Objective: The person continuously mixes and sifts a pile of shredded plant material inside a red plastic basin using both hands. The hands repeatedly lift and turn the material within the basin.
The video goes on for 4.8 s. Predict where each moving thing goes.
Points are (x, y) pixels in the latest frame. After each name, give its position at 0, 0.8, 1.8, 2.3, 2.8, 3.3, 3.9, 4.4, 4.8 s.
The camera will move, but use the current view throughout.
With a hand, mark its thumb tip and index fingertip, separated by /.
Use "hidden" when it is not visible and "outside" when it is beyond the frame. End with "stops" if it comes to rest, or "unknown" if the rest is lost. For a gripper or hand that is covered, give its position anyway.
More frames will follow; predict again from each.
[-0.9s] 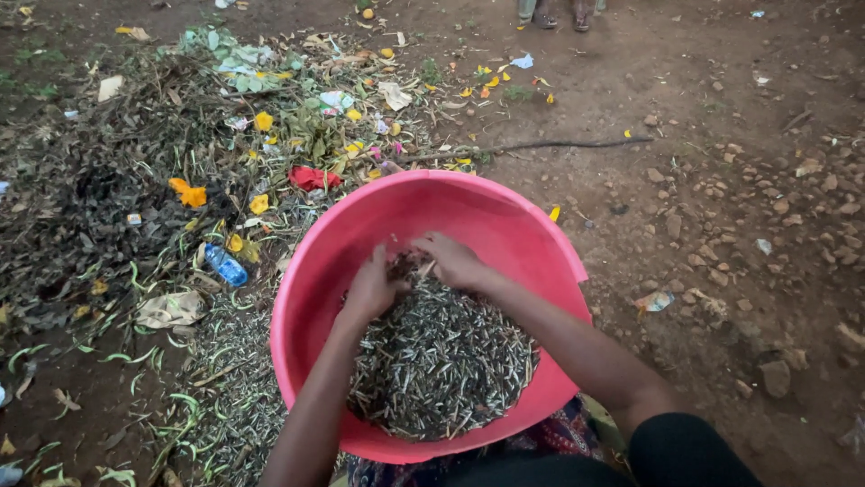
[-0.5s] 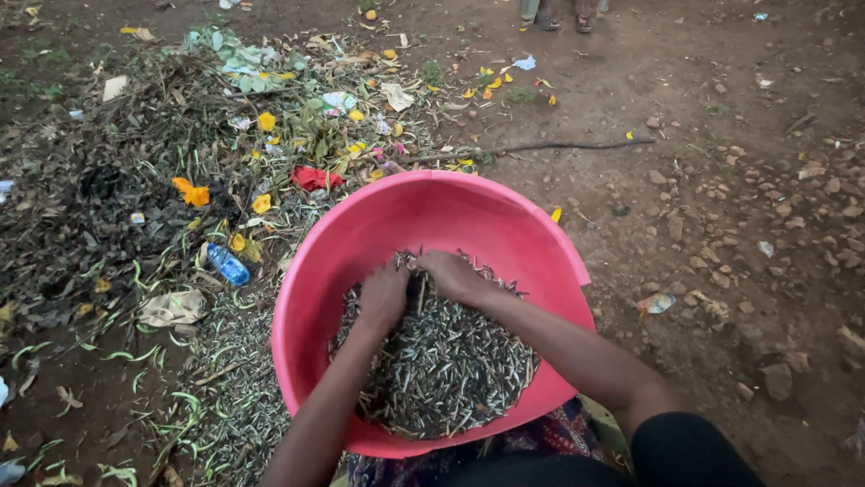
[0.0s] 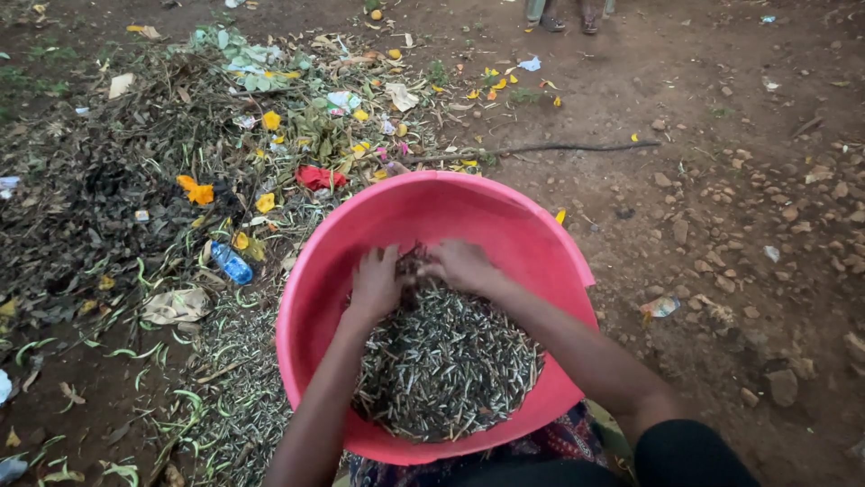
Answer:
left hand: (410, 280)/(396, 250) (426, 293)/(408, 259) (432, 321)/(417, 263) (399, 281)/(398, 289) (412, 287)/(412, 286) (422, 305)/(392, 269) (396, 276)/(395, 277) (404, 282)/(405, 282) (413, 311)/(392, 277)
right hand: (417, 274)/(429, 264) (419, 286)/(424, 269) (446, 327)/(432, 264) (429, 278)/(435, 280) (413, 278)/(420, 288) (426, 308)/(431, 264) (428, 280)/(430, 271) (410, 261)/(407, 260) (437, 298)/(420, 271)

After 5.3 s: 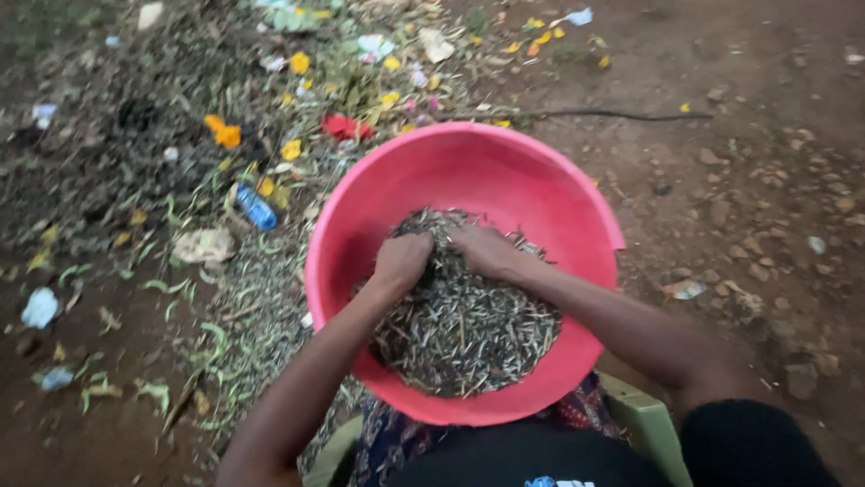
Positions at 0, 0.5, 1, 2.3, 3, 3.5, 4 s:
left hand: (421, 246)/(422, 248) (398, 354)/(403, 268) (426, 246)/(424, 247) (420, 232)/(421, 228) (424, 244)/(427, 236) (433, 312)/(432, 247) (422, 261)/(412, 255)
right hand: (455, 253)/(440, 237) (549, 349)/(487, 267) (465, 247)/(448, 230) (436, 216)/(432, 216) (454, 250)/(434, 233) (473, 317)/(437, 235) (465, 254)/(444, 240)

